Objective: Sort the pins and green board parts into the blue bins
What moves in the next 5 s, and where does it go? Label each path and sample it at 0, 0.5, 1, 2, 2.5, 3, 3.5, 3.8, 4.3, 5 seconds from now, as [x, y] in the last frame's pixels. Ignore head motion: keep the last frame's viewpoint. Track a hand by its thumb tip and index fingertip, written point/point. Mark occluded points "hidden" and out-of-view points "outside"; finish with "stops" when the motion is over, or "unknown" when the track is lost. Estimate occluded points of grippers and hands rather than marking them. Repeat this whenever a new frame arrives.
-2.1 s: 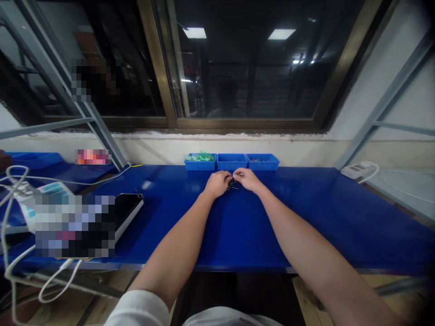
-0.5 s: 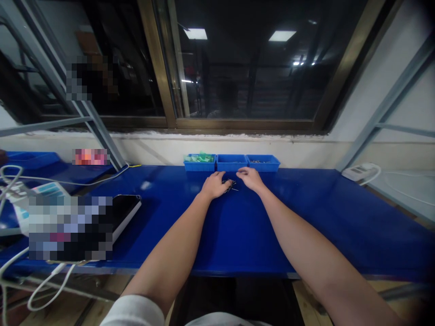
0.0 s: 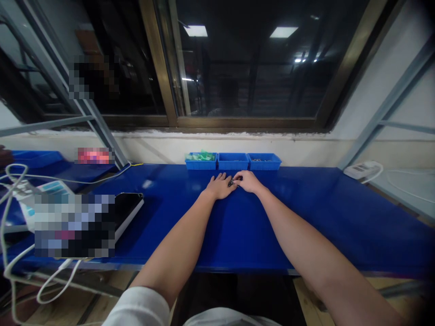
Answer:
left hand: [238, 184]/[233, 177] [238, 185]/[233, 181] [238, 185]/[233, 181] [231, 173]/[231, 176] [228, 170]/[229, 171] [230, 176]/[226, 171] [239, 188]/[231, 176] [239, 188]/[232, 178] [234, 177]/[233, 180] [230, 179]/[232, 177]
right hand: [235, 182]/[233, 181] [235, 181]/[234, 182] [235, 181]/[234, 181] [233, 174]/[235, 177] [241, 167]/[240, 172] [240, 164]/[240, 159] [234, 182]/[233, 181] [235, 182]/[235, 182] [234, 172]/[236, 179] [234, 178]/[234, 178]

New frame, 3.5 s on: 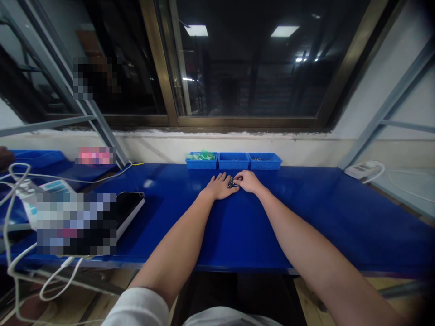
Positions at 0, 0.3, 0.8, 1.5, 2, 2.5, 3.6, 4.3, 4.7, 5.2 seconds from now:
left hand: [239, 187]/[231, 176] [239, 188]/[232, 177] [234, 176]/[233, 179] [230, 178]/[232, 177] [224, 173]/[226, 171] [235, 185]/[228, 174] [233, 176]/[234, 177] [232, 176]/[233, 178] [228, 171]/[228, 169] [226, 173]/[224, 167]
right hand: [235, 181]/[234, 181] [235, 181]/[235, 182] [234, 172]/[237, 179] [234, 178]/[234, 177] [237, 164]/[235, 162] [234, 180]/[232, 176] [233, 173]/[235, 174] [235, 174]/[234, 174] [237, 168]/[238, 176] [239, 167]/[239, 162]

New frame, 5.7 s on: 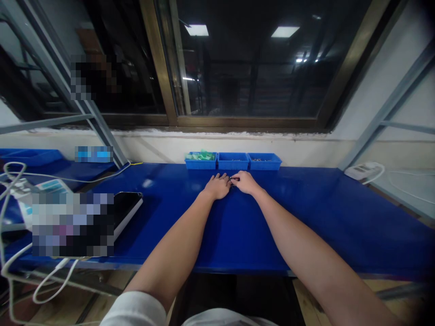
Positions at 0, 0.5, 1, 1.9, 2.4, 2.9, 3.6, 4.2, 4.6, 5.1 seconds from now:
left hand: [231, 182]/[231, 178] [231, 180]/[231, 177] [233, 177]/[234, 176] [227, 169]/[228, 173] [221, 167]/[221, 170] [238, 189]/[233, 177] [237, 189]/[233, 179] [233, 179]/[235, 179] [231, 178]/[232, 177] [232, 176]/[230, 174]
right hand: [232, 180]/[230, 181] [234, 177]/[234, 178] [232, 172]/[234, 173] [237, 166]/[237, 174] [252, 156]/[241, 157] [236, 181]/[232, 181] [234, 182]/[232, 182] [232, 176]/[233, 175] [233, 176]/[234, 177] [239, 172]/[237, 175]

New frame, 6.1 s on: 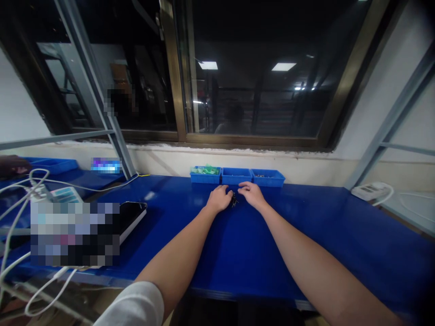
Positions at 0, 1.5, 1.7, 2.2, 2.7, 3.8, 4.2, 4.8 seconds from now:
left hand: [231, 191]/[229, 187] [233, 196]/[234, 196] [234, 195]/[237, 193] [235, 192]/[237, 192] [232, 192]/[230, 187] [242, 206]/[235, 193] [237, 195]/[238, 191] [233, 188]/[233, 194]
right hand: [239, 190]/[238, 186] [238, 196]/[237, 198] [238, 193]/[236, 195] [240, 185]/[240, 191] [252, 182]/[256, 172] [240, 193]/[239, 196] [238, 189]/[235, 193] [235, 191]/[235, 192]

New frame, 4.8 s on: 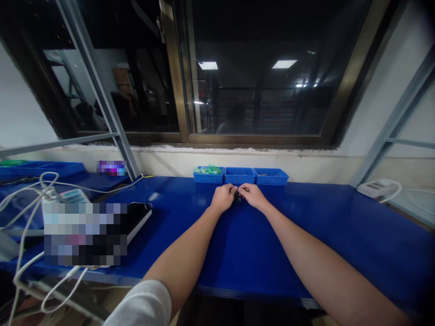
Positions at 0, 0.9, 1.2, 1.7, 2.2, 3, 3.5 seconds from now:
small metal pin: hidden hidden hidden hidden [240, 197] [237, 189] [246, 188]
left hand: [236, 187]/[236, 193] [229, 183]/[231, 187] [234, 193]/[232, 189] [237, 199]/[236, 194] [236, 199]/[236, 192] [232, 188]/[233, 193] [230, 189]/[233, 192]
right hand: [238, 190]/[238, 192] [249, 180]/[246, 170] [240, 192]/[239, 189] [239, 197]/[241, 195] [241, 198]/[241, 199] [240, 190]/[240, 189] [250, 181]/[250, 188]

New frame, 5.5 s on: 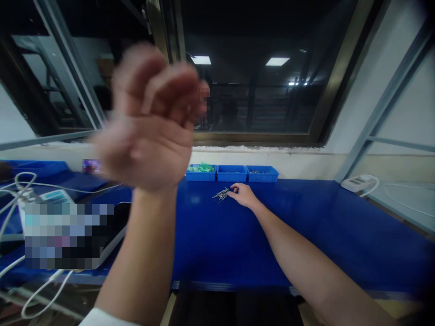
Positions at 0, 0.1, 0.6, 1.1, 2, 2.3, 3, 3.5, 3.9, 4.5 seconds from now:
left hand: [148, 130]/[166, 107] [196, 139]/[205, 130] [232, 189]/[229, 187] [229, 187]/[228, 189] [228, 184]/[230, 185] [229, 183]/[229, 181] [224, 185]/[225, 181] [228, 189]/[230, 189] [227, 186]/[230, 183] [230, 186]/[232, 186]
right hand: [229, 193]/[230, 189] [228, 194]/[230, 190] [234, 191]/[232, 191] [233, 190]/[231, 192] [232, 181]/[233, 185] [238, 177]/[235, 182] [232, 182]/[231, 181] [233, 189]/[230, 189] [232, 183]/[230, 182] [234, 183]/[233, 184]

